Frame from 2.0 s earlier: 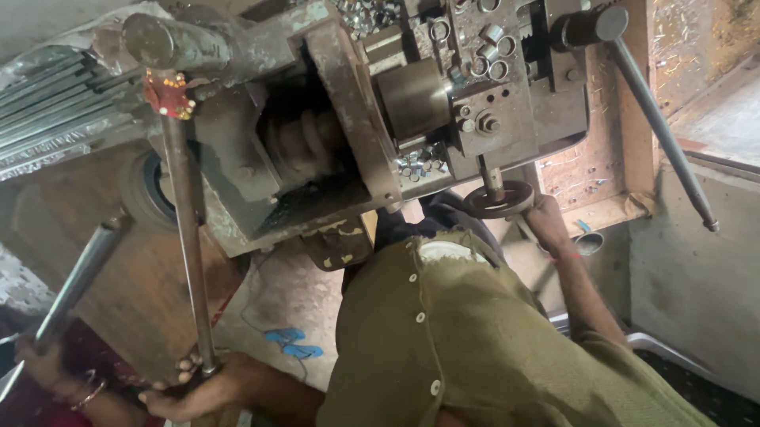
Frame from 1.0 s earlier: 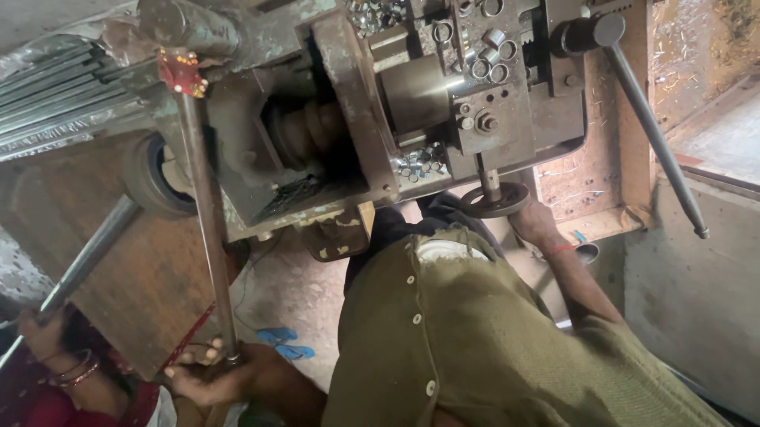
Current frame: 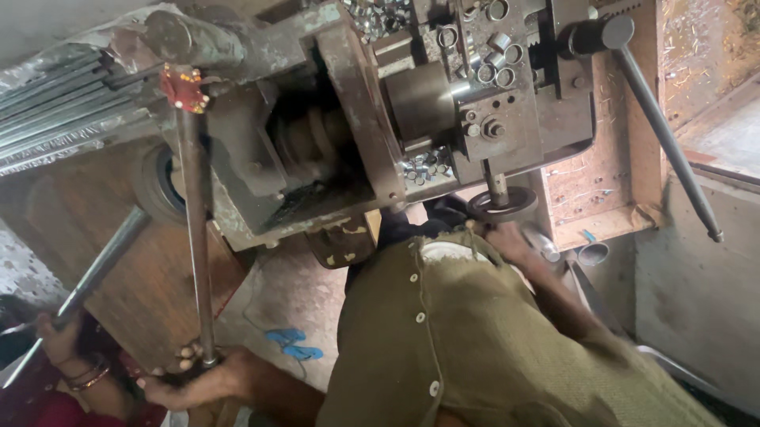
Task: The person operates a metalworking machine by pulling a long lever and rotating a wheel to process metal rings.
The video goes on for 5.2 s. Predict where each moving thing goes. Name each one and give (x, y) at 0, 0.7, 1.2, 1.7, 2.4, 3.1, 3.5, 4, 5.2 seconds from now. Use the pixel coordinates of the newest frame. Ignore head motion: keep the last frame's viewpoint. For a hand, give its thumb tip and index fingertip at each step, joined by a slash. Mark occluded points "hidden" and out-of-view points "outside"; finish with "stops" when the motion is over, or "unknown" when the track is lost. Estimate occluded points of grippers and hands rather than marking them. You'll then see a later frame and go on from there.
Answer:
left hand: (140, 382)/(155, 367) (144, 383)/(162, 370) (147, 384)/(161, 367) (146, 383)/(153, 364) (140, 381)/(155, 367) (137, 386)/(156, 369) (146, 382)/(146, 364) (160, 357)/(138, 368) (168, 353)/(137, 371)
right hand: (472, 225)/(472, 213) (557, 194)/(523, 222) (498, 210)/(496, 225) (473, 230)/(474, 217) (516, 210)/(507, 206) (545, 190)/(520, 224) (537, 190)/(514, 214) (517, 216)/(509, 222) (529, 193)/(506, 199)

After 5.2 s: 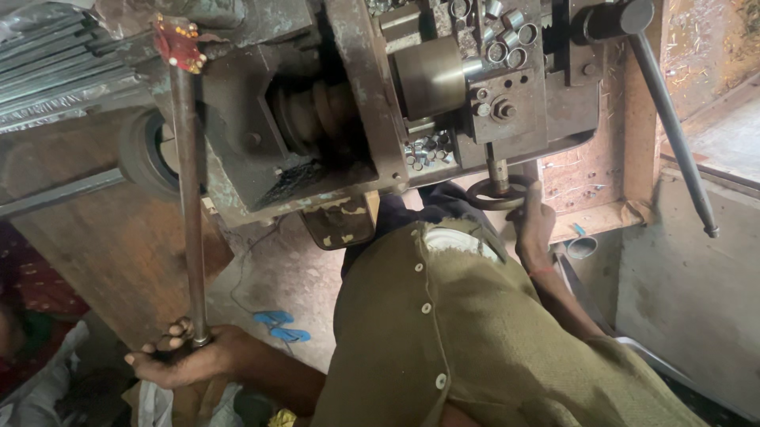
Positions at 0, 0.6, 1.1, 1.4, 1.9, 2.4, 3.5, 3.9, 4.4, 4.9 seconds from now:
left hand: (163, 333)/(131, 351) (163, 333)/(130, 350) (173, 326)/(137, 353) (188, 328)/(152, 350) (165, 328)/(129, 354) (164, 333)/(134, 350) (137, 362)/(142, 341) (168, 328)/(135, 350) (153, 349)/(132, 351) (164, 334)/(136, 350)
right hand: (538, 184)/(513, 190) (554, 178)/(524, 209) (524, 205)/(513, 211) (495, 197)/(483, 191) (524, 192)/(516, 186) (550, 185)/(516, 185) (494, 222)/(485, 220) (483, 200)/(479, 192) (474, 213)/(474, 208) (558, 179)/(528, 212)

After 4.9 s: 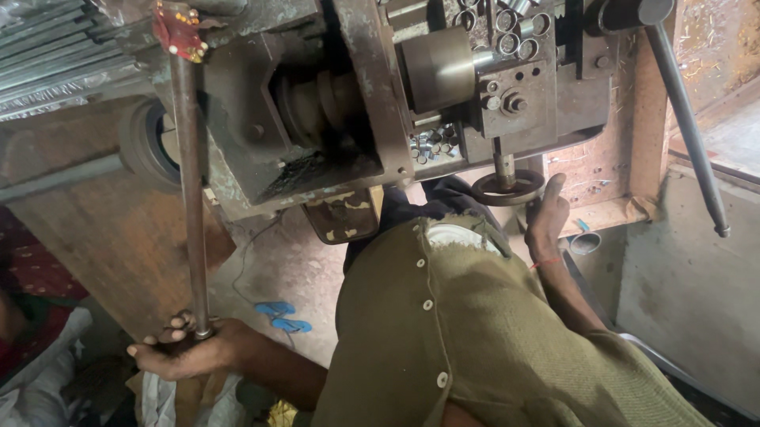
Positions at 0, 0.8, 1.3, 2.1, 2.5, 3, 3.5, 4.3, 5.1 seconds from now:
left hand: (166, 329)/(138, 345) (169, 323)/(141, 340) (175, 323)/(142, 346) (167, 327)/(134, 345) (147, 360)/(147, 338) (170, 326)/(140, 341) (187, 320)/(145, 348) (171, 335)/(140, 342) (165, 322)/(131, 344)
right hand: (565, 176)/(533, 209) (527, 200)/(522, 194) (497, 191)/(497, 188) (553, 179)/(520, 180) (564, 172)/(533, 205) (514, 193)/(508, 191) (496, 192)/(492, 193) (548, 183)/(519, 184) (485, 196)/(488, 189)

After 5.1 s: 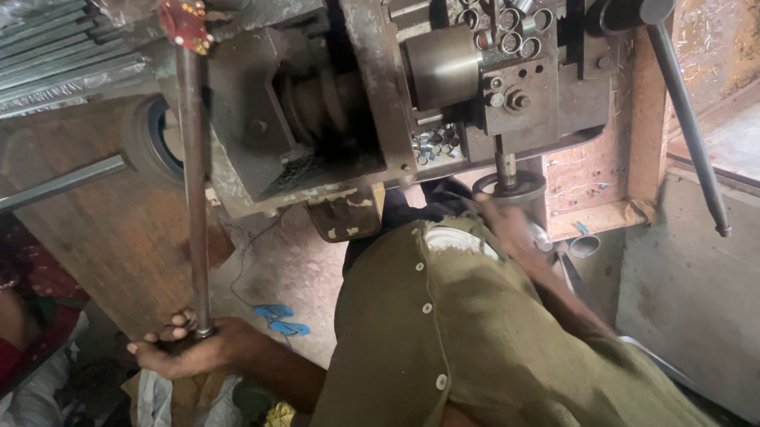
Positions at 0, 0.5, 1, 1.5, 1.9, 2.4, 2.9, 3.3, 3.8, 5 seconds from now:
left hand: (164, 320)/(131, 341) (174, 321)/(139, 336) (146, 351)/(144, 335) (165, 323)/(136, 347) (152, 350)/(133, 343) (153, 344)/(123, 367) (183, 320)/(151, 342) (131, 352)/(147, 335) (167, 328)/(134, 341) (143, 354)/(141, 336)
right hand: (485, 195)/(488, 188) (474, 203)/(479, 192) (509, 207)/(499, 210) (543, 184)/(513, 194) (563, 173)/(530, 204) (469, 198)/(473, 193) (478, 194)/(477, 190) (476, 202)/(482, 190) (515, 184)/(504, 199) (522, 195)/(517, 199)

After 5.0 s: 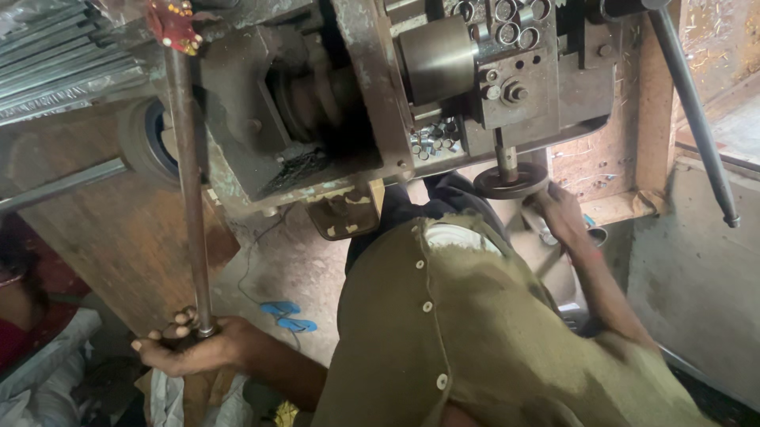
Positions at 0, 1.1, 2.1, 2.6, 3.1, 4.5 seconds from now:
left hand: (149, 351)/(148, 334) (174, 325)/(143, 338) (164, 342)/(156, 329) (171, 332)/(144, 338) (152, 350)/(153, 341) (180, 323)/(149, 343)
right hand: (529, 193)/(524, 197) (505, 197)/(497, 211) (529, 190)/(522, 193) (502, 212)/(499, 215) (482, 208)/(477, 200) (533, 188)/(518, 194)

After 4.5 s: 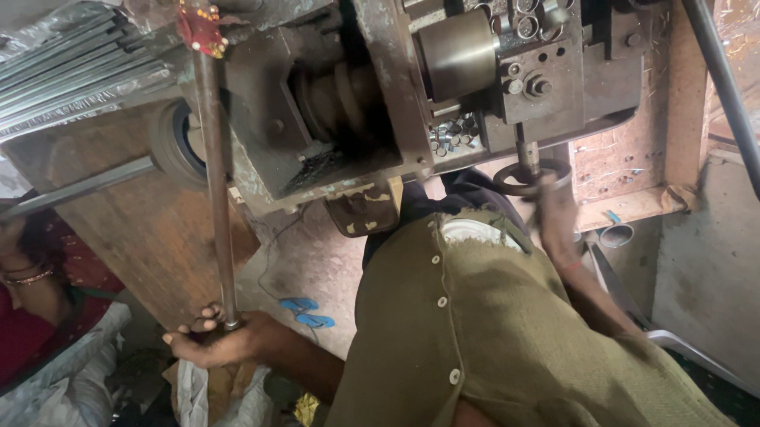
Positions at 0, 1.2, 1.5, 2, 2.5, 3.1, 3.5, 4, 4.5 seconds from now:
left hand: (201, 316)/(173, 335) (179, 344)/(170, 336) (199, 320)/(170, 334) (173, 349)/(180, 327) (198, 318)/(168, 337) (221, 309)/(186, 337) (169, 345)/(184, 328) (168, 342)/(184, 327) (176, 345)/(180, 324)
right hand: (553, 182)/(536, 189) (547, 188)/(542, 179) (531, 184)/(519, 206) (590, 164)/(556, 196) (488, 188)/(496, 186) (518, 175)/(511, 174) (548, 193)/(541, 177) (581, 174)/(548, 176) (596, 164)/(563, 199)

